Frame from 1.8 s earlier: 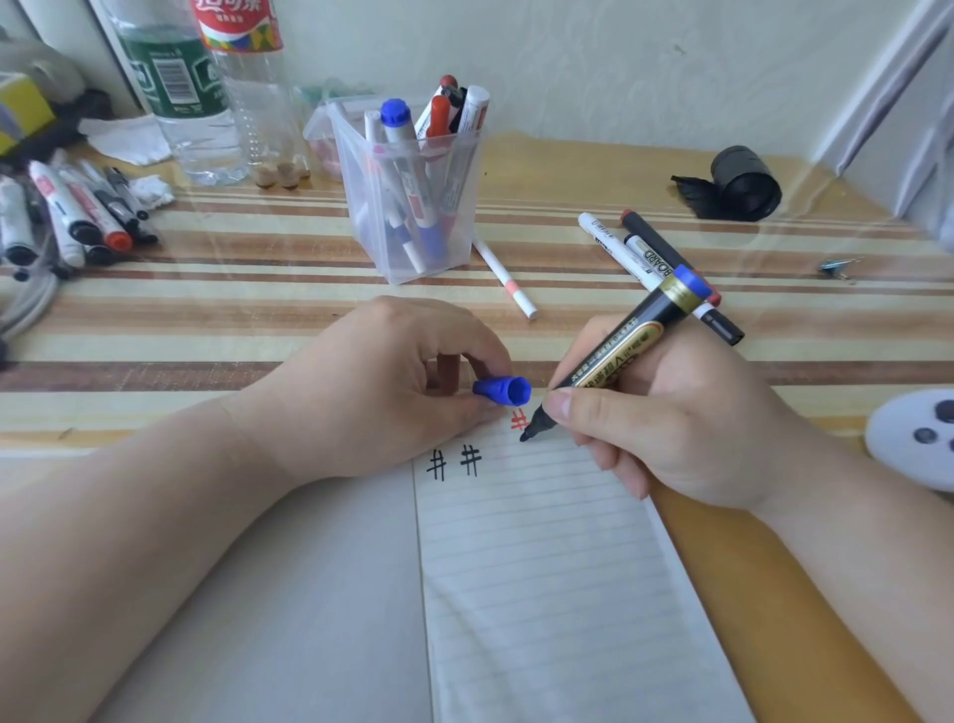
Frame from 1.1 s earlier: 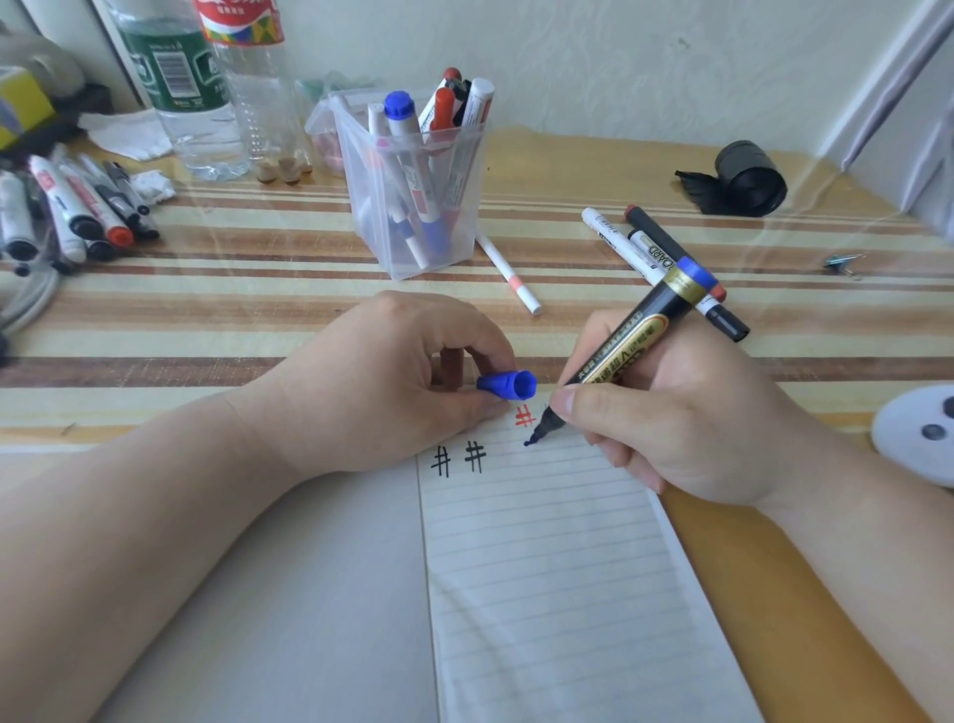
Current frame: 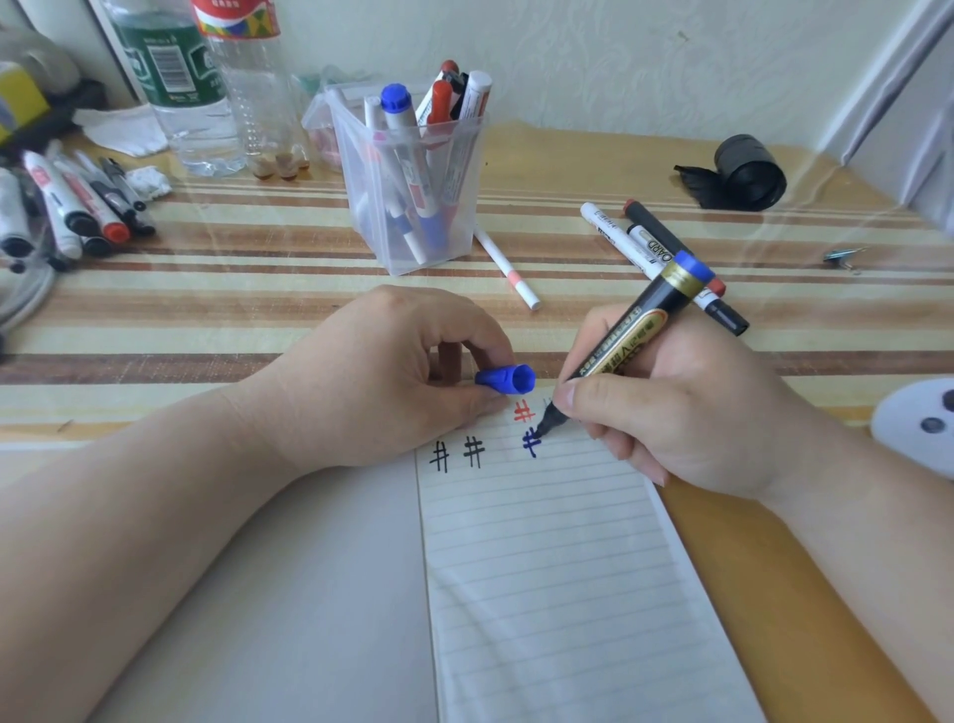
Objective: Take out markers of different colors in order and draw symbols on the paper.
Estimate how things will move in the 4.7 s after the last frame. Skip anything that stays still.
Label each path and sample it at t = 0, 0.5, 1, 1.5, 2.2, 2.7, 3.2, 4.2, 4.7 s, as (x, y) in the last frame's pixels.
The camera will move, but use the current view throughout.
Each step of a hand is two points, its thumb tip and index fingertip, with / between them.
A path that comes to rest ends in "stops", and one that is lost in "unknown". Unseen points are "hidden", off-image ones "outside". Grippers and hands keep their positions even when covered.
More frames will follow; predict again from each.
black and gold marker with blue end: (626, 340) (671, 302) (656, 312) (665, 297) (558, 295) (558, 303) (602, 249) (441, 61) (419, 78)
blue marker cap: (507, 379) (505, 357) (505, 352) (500, 316) (461, 284) (487, 287) (513, 290) hidden hidden
left hand: (500, 395)/(506, 372) (496, 381)/(504, 361) (499, 372)/(506, 349) (517, 324)/(521, 311) (498, 291)/(496, 292) (462, 231)/(478, 292) (346, 168)/(362, 210) (372, 213)/(371, 242) (393, 229)/(386, 259)
right hand: (564, 391)/(579, 404) (595, 339)/(592, 338) (591, 338)/(567, 320) (609, 316)/(570, 304) (634, 271)/(602, 313) (617, 273)/(633, 345) (638, 217)/(639, 215) (487, 26)/(502, 4) (475, 101)/(442, 92)

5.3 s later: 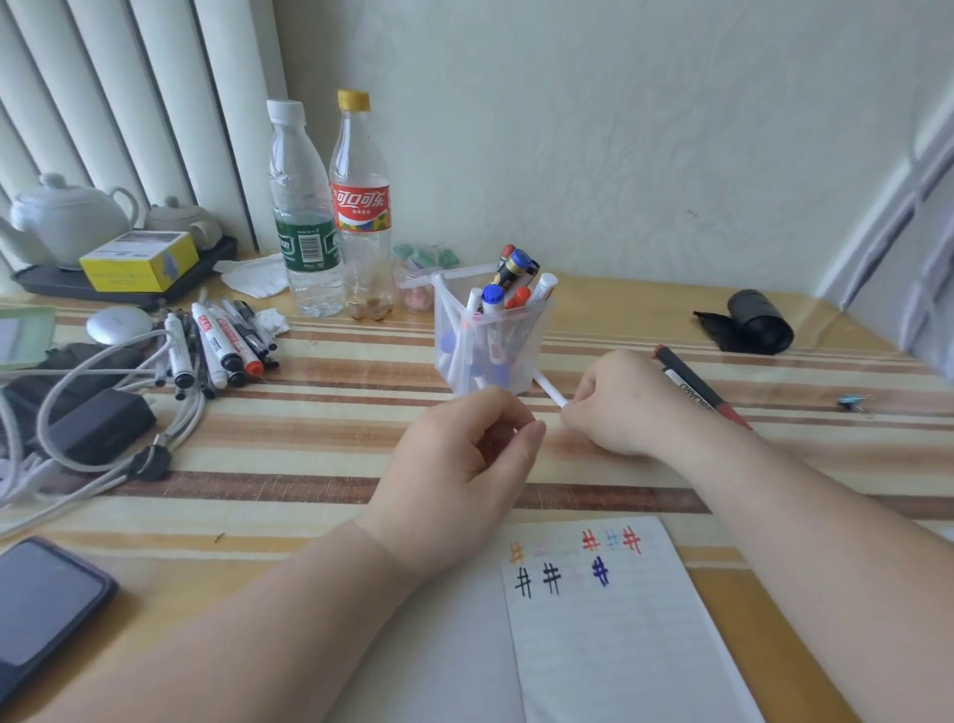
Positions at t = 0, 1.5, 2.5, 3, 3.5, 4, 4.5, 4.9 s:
slim white pen with pink band: (555, 394) (776, 425) (693, 490) (693, 492) (695, 494) (697, 490) (727, 458) (727, 459)
small white pen cap: hidden (587, 464) (588, 496) (588, 496) (587, 496) (587, 496) (576, 493) (574, 490)
left hand: (533, 423)/(526, 444) (596, 465)/(577, 495) (611, 501)/(589, 532) (612, 491)/(587, 533) (609, 496)/(586, 534) (611, 504)/(589, 535) (603, 501)/(590, 507) (598, 498)/(584, 500)
right hand: (567, 412)/(586, 427) (709, 445)/(726, 464) (639, 536)/(653, 542) (642, 545)/(655, 550) (642, 546)/(656, 553) (643, 543)/(654, 548) (660, 483)/(663, 476) (687, 465)/(682, 470)

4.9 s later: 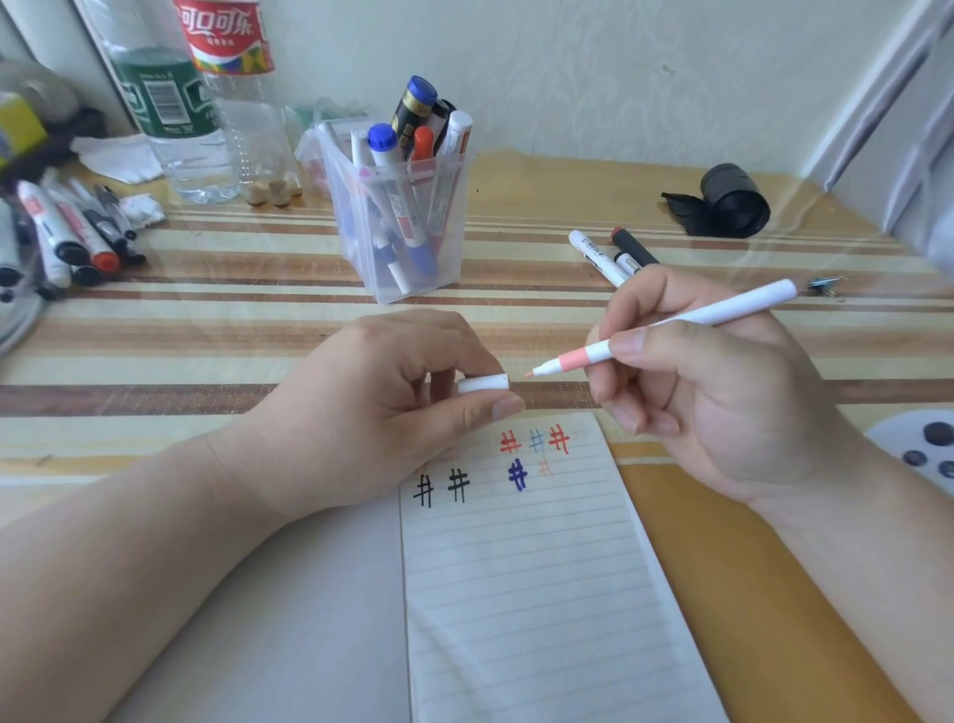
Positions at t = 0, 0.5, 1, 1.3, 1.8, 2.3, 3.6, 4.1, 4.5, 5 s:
slim white pen with pink band: (663, 329) (619, 350) (561, 332) (548, 333) (548, 329) (523, 258) hidden hidden hidden hidden
small white pen cap: (483, 383) (479, 373) (461, 339) (454, 330) (441, 314) (427, 297) hidden hidden hidden hidden
white whiteboard marker with black end: (628, 264) (628, 264) (628, 264) (628, 264) (628, 264) hidden hidden (644, 287) (663, 280) (600, 310)
left hand: (510, 389)/(498, 394) (508, 376)/(510, 388) (492, 336)/(478, 352) (466, 305)/(452, 367) (468, 305)/(437, 360) (450, 307)/(438, 314) (427, 299)/(413, 338) (444, 329)/(447, 349) (451, 334)/(449, 352) (519, 389)/(497, 371)
right hand: (618, 344)/(610, 350) (574, 361)/(557, 357) (608, 317)/(576, 321) (585, 319)/(596, 382) (586, 311)/(587, 369) (612, 222)/(579, 211) (543, 203)/(532, 199) (670, 316)/(667, 311) (659, 323)/(678, 317) (531, 337)/(531, 337)

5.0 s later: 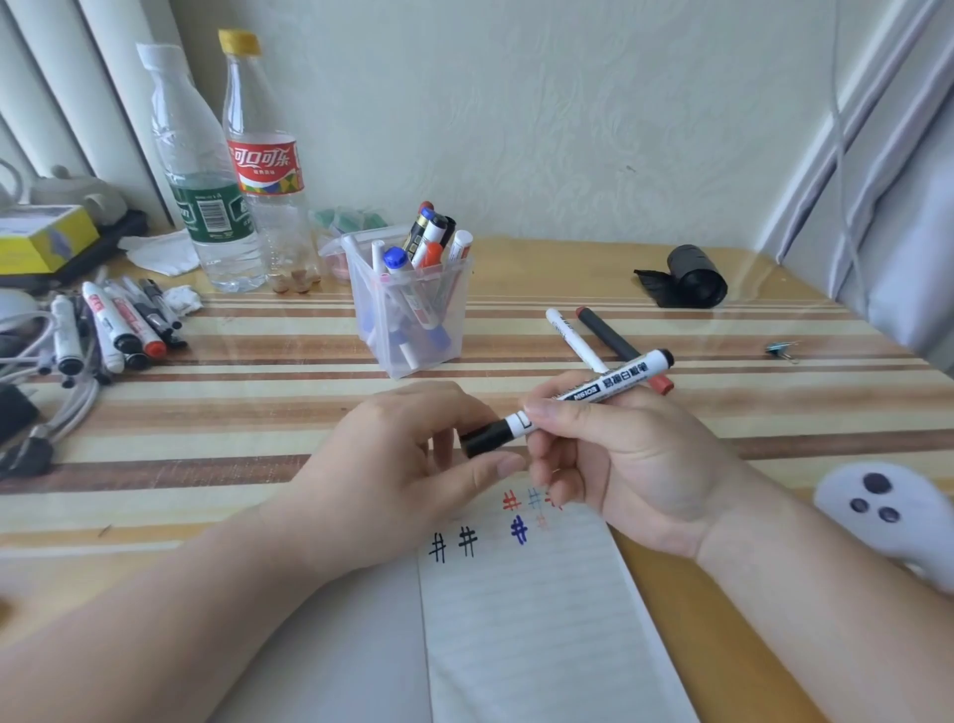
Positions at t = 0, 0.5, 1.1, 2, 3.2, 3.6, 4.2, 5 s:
white whiteboard marker with black end: (574, 400) (583, 398) (600, 385) (651, 405) (631, 422) (634, 419) (634, 419) (657, 391)
black marker cap: (486, 438) (484, 413) (497, 415) (487, 431) (503, 464) (502, 465) (503, 465) (501, 446)
left hand: (516, 457)/(498, 441) (498, 409)/(480, 437) (493, 367)/(442, 454) (500, 440)/(501, 433) (510, 485)/(519, 448) (510, 485)/(518, 455) (513, 484)/(519, 453) (514, 462)/(517, 443)
right hand: (524, 414)/(524, 414) (528, 393)/(531, 413) (540, 382)/(546, 409) (591, 441)/(567, 445) (576, 477)/(585, 481) (578, 475)/(587, 480) (572, 473)/(584, 476) (581, 424)/(577, 415)

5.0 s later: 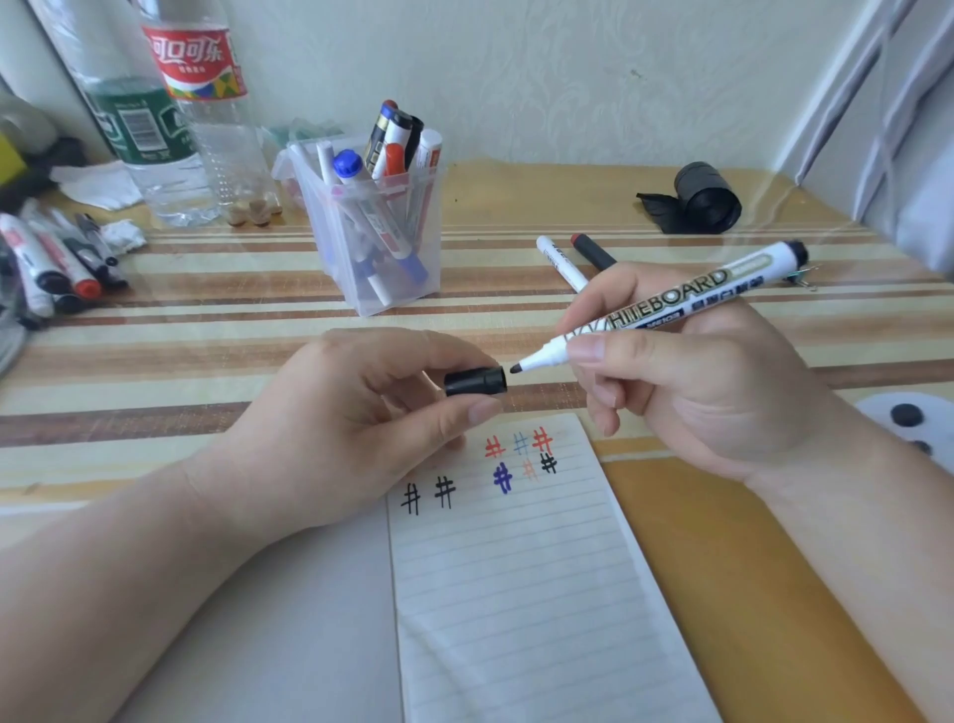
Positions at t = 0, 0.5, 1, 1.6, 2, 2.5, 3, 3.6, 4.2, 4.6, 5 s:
white whiteboard marker with black end: (662, 307) (625, 322) (580, 307) (529, 365) (501, 390) (491, 408) (504, 312) (402, 28) (355, 118) (297, 133) (297, 133)
black marker cap: (475, 382) (470, 370) (436, 328) (388, 347) (359, 385) (356, 409) (390, 361) (334, 101) hidden hidden hidden
left hand: (489, 399)/(495, 379) (490, 375)/(497, 354) (451, 335)/(460, 327) (365, 259)/(342, 391) (374, 266)/(371, 406) (376, 267)/(346, 397) (382, 269)/(341, 368) (285, 255)/(272, 287) (326, 268)/(299, 307) (336, 278)/(304, 314) (356, 295)/(329, 325)
right hand: (570, 354)/(565, 343) (550, 356)/(538, 350) (633, 266)/(615, 291) (522, 381)/(504, 355) (509, 410)/(483, 354) (475, 427)/(455, 402) (583, 283)/(554, 288) outside (399, 93)/(343, 16) (395, 141)/(350, 140) (534, 185)/(515, 195)

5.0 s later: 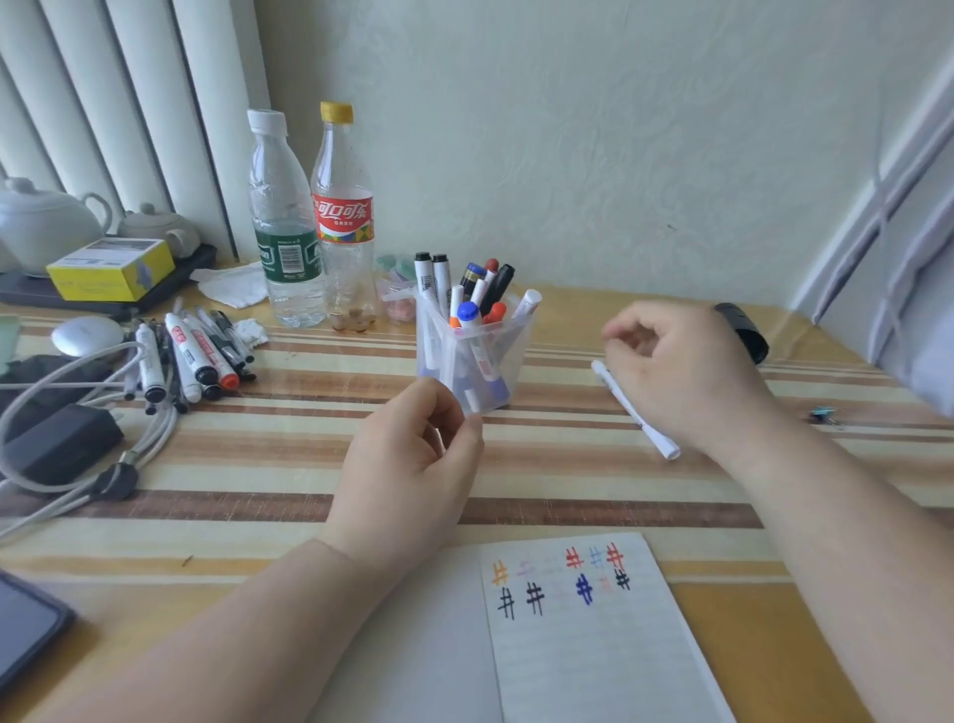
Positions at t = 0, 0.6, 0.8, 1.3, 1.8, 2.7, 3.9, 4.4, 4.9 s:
all-white paint marker: (637, 410) (652, 412) (692, 427) (681, 473) (710, 467) (738, 487) (733, 499) (732, 508) (736, 500)
white paint marker cap: (665, 444) (674, 473) (678, 482) (599, 506) hidden hidden (589, 527) stops
left hand: (472, 418)/(454, 444) (535, 470)/(507, 490) (562, 492)/(528, 501) (603, 514)/(569, 509) (605, 477)/(566, 534) (581, 484)/(567, 540) (605, 519)/(558, 541) stops
right hand: (614, 340)/(598, 346) (655, 442)/(660, 412) (652, 470)/(653, 456) (603, 441)/(586, 488) (626, 439)/(604, 492) (675, 510)/(690, 528) (658, 540)/(673, 556) (652, 554)/(668, 565) (655, 539)/(667, 555)

